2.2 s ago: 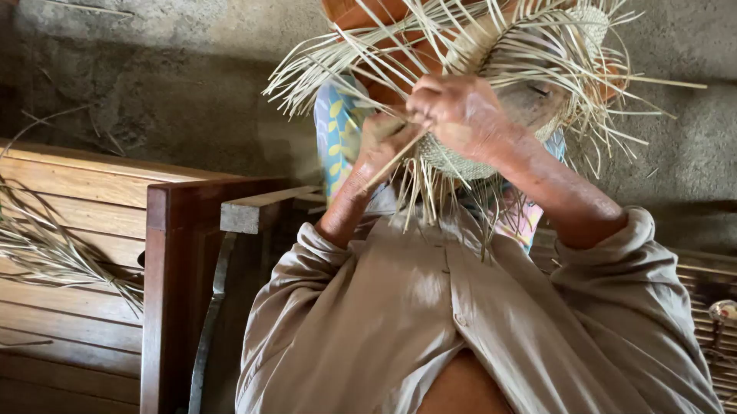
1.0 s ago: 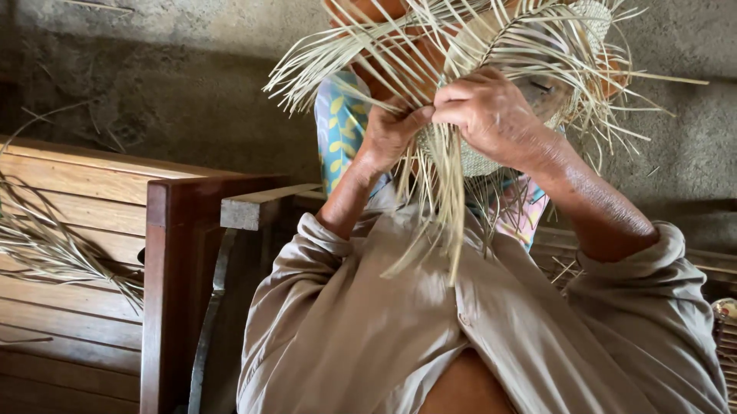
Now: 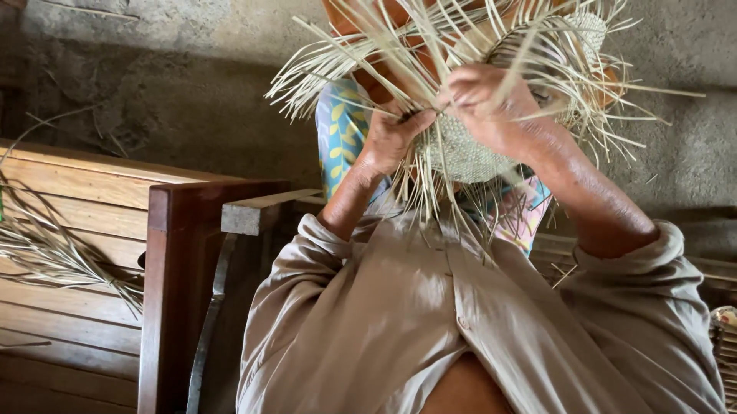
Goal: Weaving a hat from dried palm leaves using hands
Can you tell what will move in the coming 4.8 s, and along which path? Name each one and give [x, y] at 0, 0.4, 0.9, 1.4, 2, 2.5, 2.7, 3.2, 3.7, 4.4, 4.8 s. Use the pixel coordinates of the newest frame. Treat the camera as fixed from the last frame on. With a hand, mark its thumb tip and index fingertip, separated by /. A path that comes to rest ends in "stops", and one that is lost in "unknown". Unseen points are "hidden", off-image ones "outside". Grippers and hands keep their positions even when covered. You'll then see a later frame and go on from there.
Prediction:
left hand: [434, 115]/[423, 131] [437, 117]/[435, 115] [435, 116]/[431, 119] [439, 108]/[439, 116] [443, 108]/[436, 80] [443, 111]/[436, 111] [444, 105]/[448, 85] [453, 106]/[460, 93] [448, 100]/[441, 111] [452, 106]/[454, 103] [450, 98]/[446, 109]
right hand: [444, 101]/[441, 103] [426, 98]/[423, 93] [428, 104]/[435, 105] [454, 93]/[441, 108] [419, 88]/[429, 89] [446, 106]/[448, 110] [452, 90]/[456, 98] [428, 92]/[439, 86] [459, 111]/[444, 104] [448, 90]/[453, 91] [443, 94]/[457, 94]

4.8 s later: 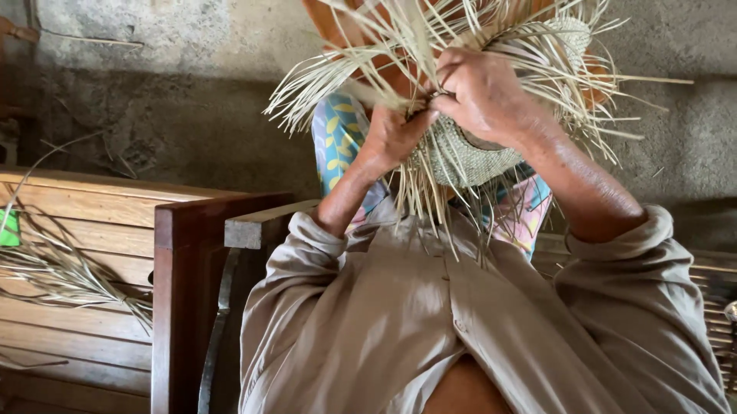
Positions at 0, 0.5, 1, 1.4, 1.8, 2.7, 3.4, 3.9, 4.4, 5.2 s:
left hand: [437, 105]/[434, 116] [446, 108]/[447, 88] [444, 104]/[446, 105] [449, 105]/[454, 93] [435, 112]/[445, 98] [452, 101]/[454, 94] [457, 93]/[465, 79] [461, 96]/[462, 77] [457, 104]/[457, 98] [461, 98]/[453, 83]
right hand: [432, 102]/[445, 101] [438, 91]/[449, 97] [439, 95]/[444, 86] [450, 102]/[450, 100] [436, 67]/[433, 76] [439, 69]/[456, 73] [444, 69]/[457, 74] [472, 105]/[479, 96] [477, 103]/[486, 119] [441, 120]/[448, 82]

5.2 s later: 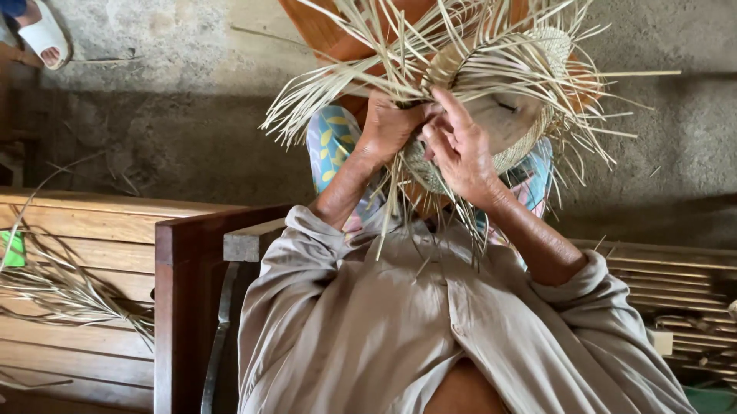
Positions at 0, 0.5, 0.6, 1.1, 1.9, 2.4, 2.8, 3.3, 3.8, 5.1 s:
partly woven palm-leaf hat on a round form: [479, 101] [478, 106] [481, 100] [477, 103] [465, 107] stops
left hand: [448, 109]/[440, 94] [441, 109]/[444, 98] [423, 115]/[424, 104] [442, 123]/[424, 107] [392, 155]/[392, 145] [395, 154]/[390, 147] [395, 153]/[391, 148] [391, 151]/[384, 158] [380, 156]/[383, 148] [386, 145]/[392, 142]
right hand: [430, 130]/[435, 93] [351, 180]/[357, 180] [342, 187]/[344, 181] [336, 193]/[345, 184] [421, 152]/[428, 154] [477, 155]/[455, 141] [417, 166]/[432, 163] [427, 124]/[411, 121] [376, 137]/[381, 146] [389, 136]/[396, 146]

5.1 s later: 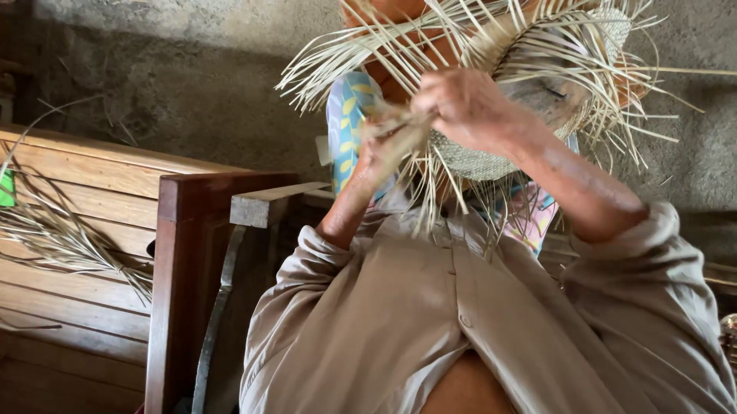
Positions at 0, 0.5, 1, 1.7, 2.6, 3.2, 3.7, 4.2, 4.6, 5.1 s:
left hand: [417, 123]/[424, 120] [430, 119]/[435, 108] [431, 119]/[431, 114] [440, 119]/[434, 125] [433, 122]/[429, 129] [430, 115]/[423, 132] [443, 118]/[421, 134] [449, 114]/[454, 100] [450, 107]/[451, 104] [447, 114]/[438, 124]
right hand: [422, 113]/[429, 124] [422, 101]/[423, 102] [441, 91]/[429, 111] outside [504, 93]/[497, 49] [453, 128]/[437, 120] [433, 105]/[463, 104] [433, 97]/[439, 92] [460, 100]/[450, 116] [453, 111]/[446, 116]

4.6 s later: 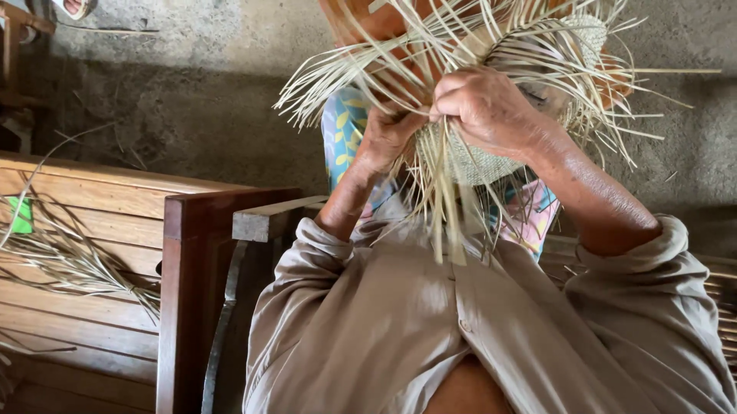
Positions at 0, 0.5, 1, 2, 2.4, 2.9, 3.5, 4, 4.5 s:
left hand: [433, 111]/[434, 109] [432, 119]/[424, 129] [440, 112]/[439, 92] [447, 116]/[448, 102] [439, 111]/[439, 105] [447, 105]/[446, 94] [452, 102]/[450, 97] [458, 105]/[446, 66] [452, 96]/[456, 93]
right hand: [444, 105]/[435, 120] [438, 116]/[432, 121] [428, 102]/[428, 94] [426, 90]/[438, 103] [447, 103]/[443, 110] [440, 92]/[450, 90] [444, 78]/[451, 82] [447, 76]/[458, 86] [451, 102]/[470, 101]

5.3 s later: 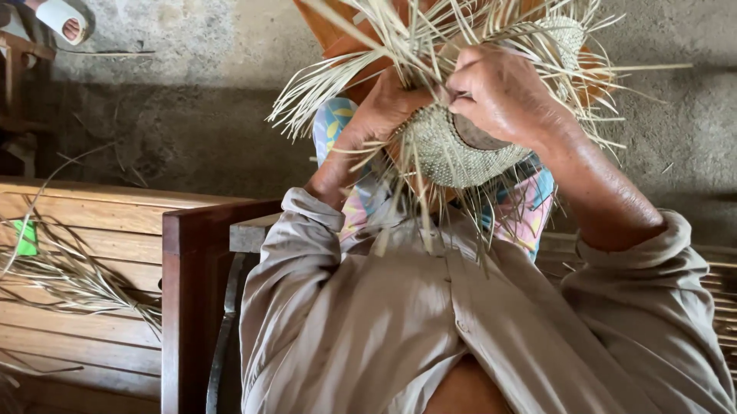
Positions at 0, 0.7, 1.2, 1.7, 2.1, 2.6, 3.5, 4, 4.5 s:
partly woven palm-leaf hat on a round form: [485, 98] [486, 99] [484, 99] [487, 99] [484, 99] [486, 96] [491, 98] [492, 102] [494, 110]
left hand: [450, 101]/[450, 78] [452, 95]/[453, 73] [450, 88]/[451, 73] [455, 104]/[457, 92] [441, 93]/[441, 96] [421, 46]/[400, 49] [439, 119]/[419, 94] [437, 118]/[427, 105] [442, 141]/[428, 132]
right hand: [447, 107]/[451, 99] [442, 82]/[449, 76] [455, 124]/[454, 137] [475, 100]/[488, 108] [423, 66]/[450, 102] [385, 198]/[409, 194] [447, 190]/[437, 195] [514, 88]/[515, 93] [519, 107]/[516, 126]

